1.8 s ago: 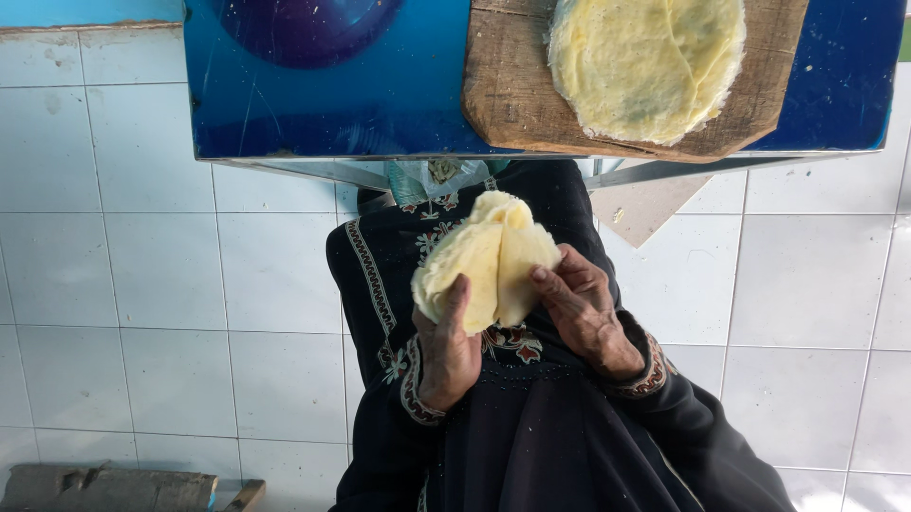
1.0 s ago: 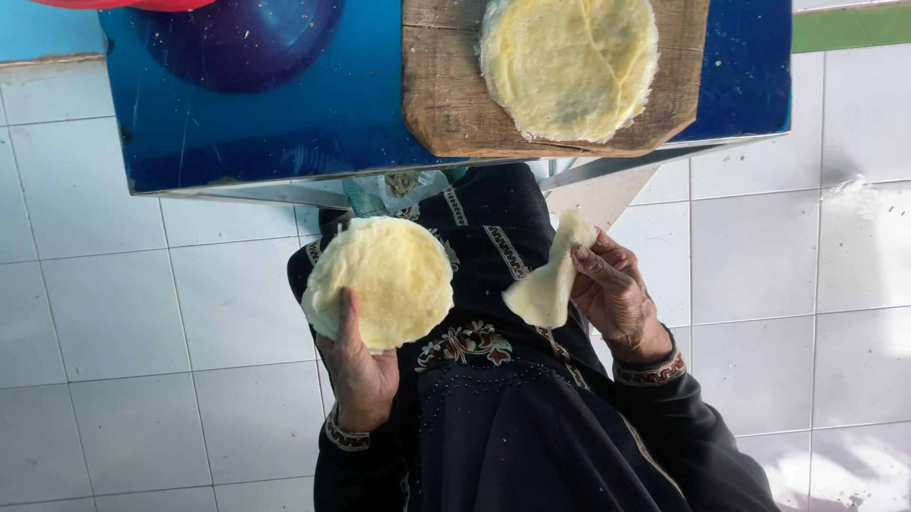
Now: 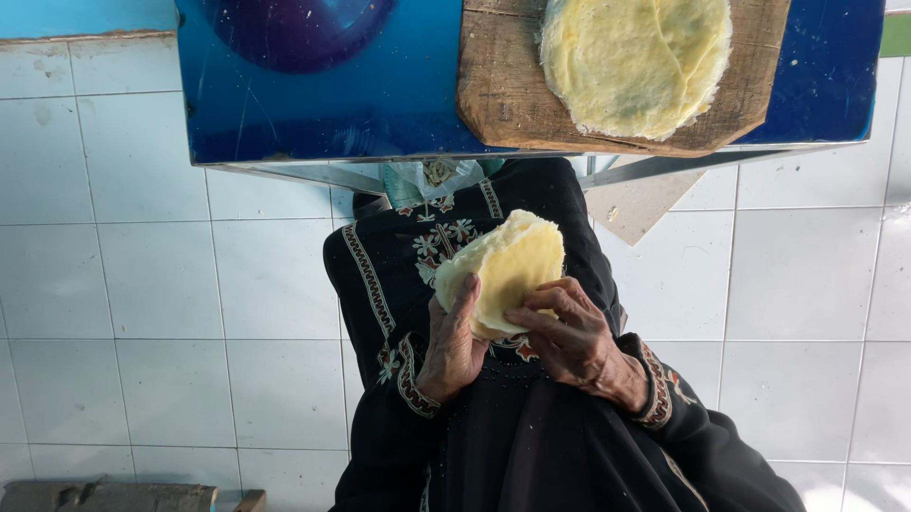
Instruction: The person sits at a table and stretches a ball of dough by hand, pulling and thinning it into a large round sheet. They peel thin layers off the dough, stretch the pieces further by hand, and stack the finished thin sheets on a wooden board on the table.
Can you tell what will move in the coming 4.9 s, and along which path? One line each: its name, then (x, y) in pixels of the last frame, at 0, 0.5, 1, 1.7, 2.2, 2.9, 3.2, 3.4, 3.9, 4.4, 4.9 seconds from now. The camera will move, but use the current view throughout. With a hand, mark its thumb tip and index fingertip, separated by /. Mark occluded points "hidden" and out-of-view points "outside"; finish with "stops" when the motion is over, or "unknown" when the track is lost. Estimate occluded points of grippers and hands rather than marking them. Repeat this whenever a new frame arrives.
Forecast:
small stack of thin dough sheets: (470, 277) (380, 118) (333, 86) stops
thin round dough sheet: (518, 270) (611, 301) (547, 251) (534, 269) (540, 272) (534, 277) (528, 264) (536, 301) (510, 311) (524, 292) (531, 294)
left hand: (467, 287)/(483, 266) (308, 148)/(313, 110) (438, 213)/(485, 215) (505, 290)/(524, 269) (521, 303)/(528, 285) (530, 311)/(525, 292) (512, 312)/(505, 303) (507, 329)/(504, 320) (494, 325)/(483, 307) (518, 313)/(502, 305) (527, 313)/(515, 301)
right hand: (530, 336)/(514, 313) (658, 288)/(649, 269) (574, 295)/(558, 284) (548, 302)/(542, 278) (551, 311)/(555, 289) (547, 319)/(557, 303) (556, 314)/(555, 284) (559, 293)/(568, 234) (563, 299)/(556, 286) (576, 289)/(576, 269) (551, 322)/(533, 307)

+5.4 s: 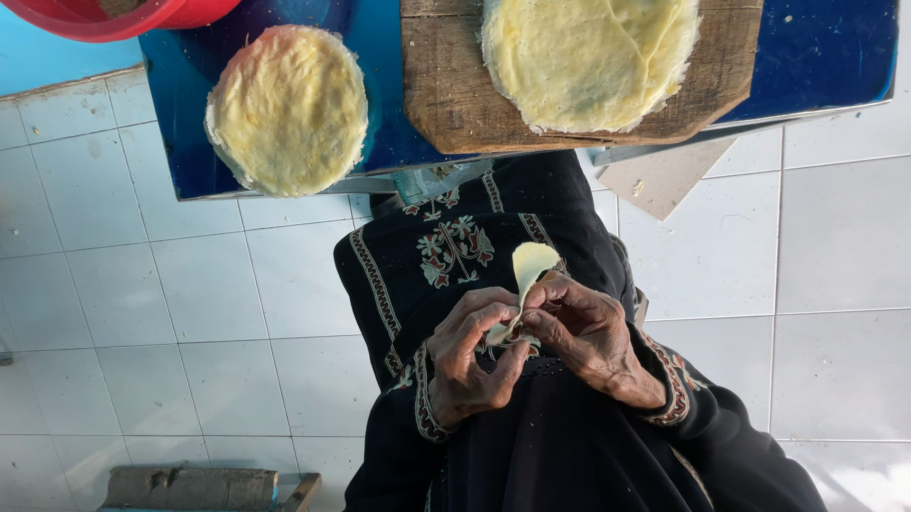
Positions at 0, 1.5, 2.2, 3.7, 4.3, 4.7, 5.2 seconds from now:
left hand: (521, 329)/(508, 310) (531, 322)/(522, 312) (521, 319)/(517, 309) (510, 313)/(509, 308) stops

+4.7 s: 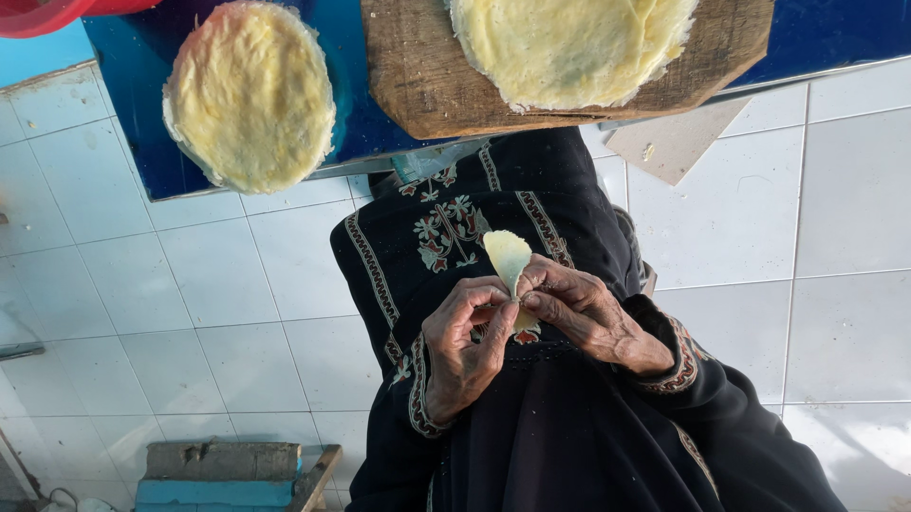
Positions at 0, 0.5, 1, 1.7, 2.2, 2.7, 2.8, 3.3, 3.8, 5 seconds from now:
thin round dough sheet: (510, 276) (509, 276) (481, 326) (483, 321) (515, 314) (512, 264) (511, 263) (513, 261) (499, 259) (491, 276)
left hand: (512, 303)/(507, 298) (506, 302)/(507, 297) (449, 298)/(467, 298) (483, 314)/(483, 299) (492, 318)/(493, 311) (498, 308)/(496, 294) (501, 307)/(499, 294) (508, 306)/(507, 297) (494, 307)/(495, 297) (480, 302)/(487, 292)
right hand: (532, 301)/(518, 307) (534, 300)/(519, 304) (510, 292)/(491, 276) (529, 334)/(510, 324) (531, 301)/(529, 290) (522, 309)/(510, 287) (520, 311)/(511, 288) (520, 302)/(518, 286) (511, 304)/(507, 285) (510, 298)/(505, 298)

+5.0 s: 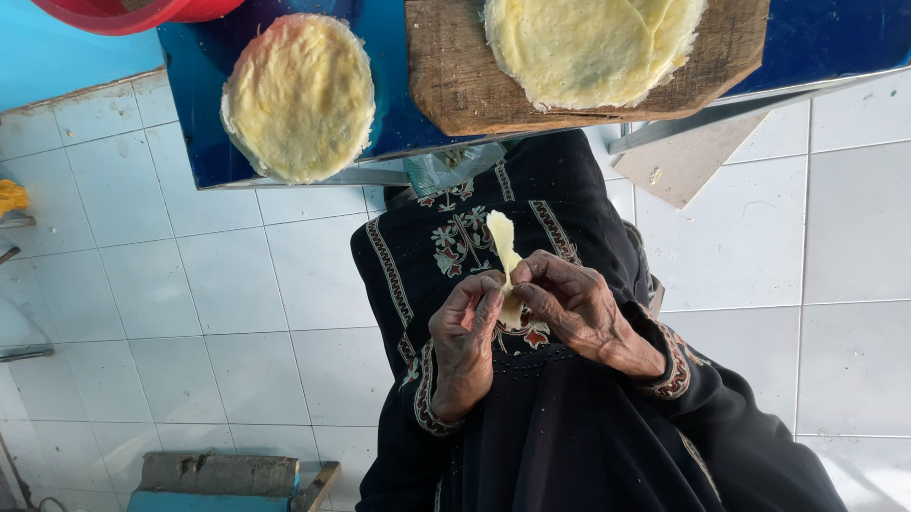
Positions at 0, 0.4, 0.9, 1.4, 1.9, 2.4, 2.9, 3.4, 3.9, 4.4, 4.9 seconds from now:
small stack of thin dough sheets: (299, 98) (299, 98) (299, 98) (299, 98) (299, 98) (299, 98) (299, 98) (299, 98) (288, 103) (360, 188) (450, 245)
thin round dough sheet: (507, 273) (500, 301) (500, 291) (505, 304) (528, 306) (570, 262) outside stops
left hand: (496, 296)/(503, 288) (460, 293)/(468, 285) (472, 306)/(461, 275) (474, 315)/(467, 301) (488, 326)/(472, 326) (512, 254)/(510, 240) outside (272, 131)/(220, 122) (298, 185)/(316, 153) (328, 228)/(341, 189) (380, 293)/(396, 253)
right hand: (526, 291)/(520, 292) (524, 284)/(515, 223) (537, 297)/(518, 272) (540, 309)/(527, 289) (553, 307)/(548, 286) (618, 223)/(604, 208) outside (453, 115)/(416, 112) (343, 168)/(311, 151) (405, 268)/(380, 223) (503, 248)/(483, 229)

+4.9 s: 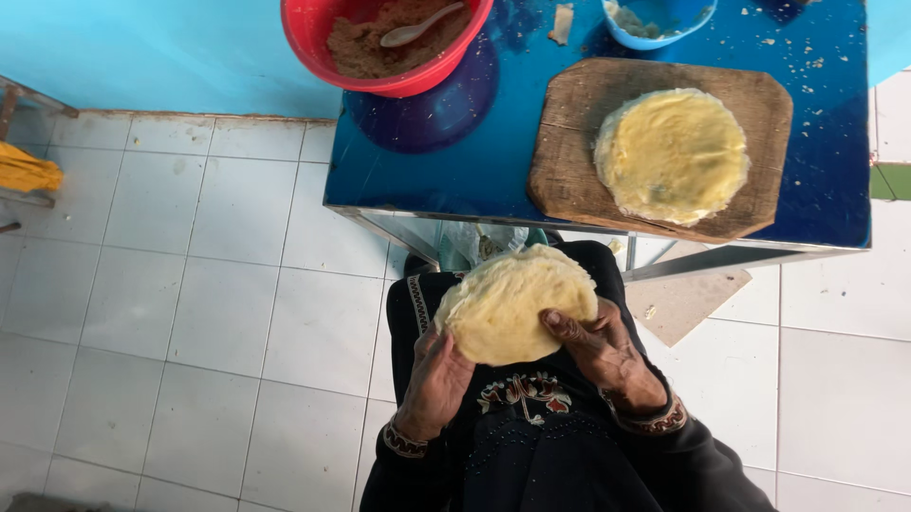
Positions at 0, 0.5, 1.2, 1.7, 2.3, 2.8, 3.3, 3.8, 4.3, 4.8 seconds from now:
small stack of thin dough sheets: (515, 306) (542, 363) (540, 324) (535, 325) (538, 328) (539, 328) (534, 328) stops
left hand: (447, 331)/(466, 303) (516, 362)/(537, 321) (511, 341)/(532, 300) (497, 328)/(527, 310) (512, 340)/(532, 325) (506, 338)/(527, 328) (503, 337)/(520, 322) (509, 342)/(522, 321) (521, 340)/(524, 329) (524, 345)/(523, 330)
right hand: (558, 319)/(538, 303) (545, 349)/(539, 306) (541, 351)/(536, 329) (527, 362)/(534, 331) (543, 346)/(545, 333) (529, 365)/(545, 340) (527, 366)/(538, 336) (534, 358)/(539, 347) (549, 364)/(546, 330) (547, 340)/(541, 328)

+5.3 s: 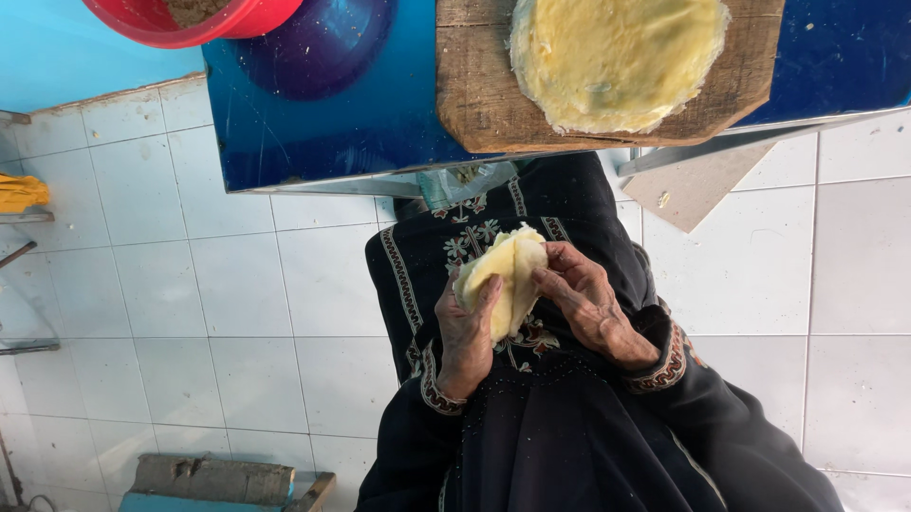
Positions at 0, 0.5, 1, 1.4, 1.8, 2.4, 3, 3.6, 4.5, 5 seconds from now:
small stack of thin dough sheets: (491, 284) (481, 282) (475, 279) (466, 280) (449, 281) (453, 286) (461, 291) (487, 281) (489, 269) (498, 276)
thin round dough sheet: (525, 274) (528, 276) (524, 272) (523, 270) (543, 270) (779, 187) outside (623, 26) stops
left hand: (496, 280)/(490, 262) (469, 280)/(467, 269) (451, 285)/(448, 271) (442, 294)/(439, 272) (463, 311)/(433, 284) (410, 286)/(414, 266) (424, 284)/(433, 269) (433, 284)/(450, 250) (451, 283)/(500, 250) (525, 339)/(518, 325)
right hand: (540, 273)/(526, 257) (542, 268)/(528, 256) (549, 260)/(541, 257) (546, 268)/(538, 261) (588, 260)/(575, 249) (833, 186)/(819, 163) (612, 65)/(600, 42) (531, 259)/(522, 225) (486, 343)/(488, 309) (508, 317)/(512, 286)

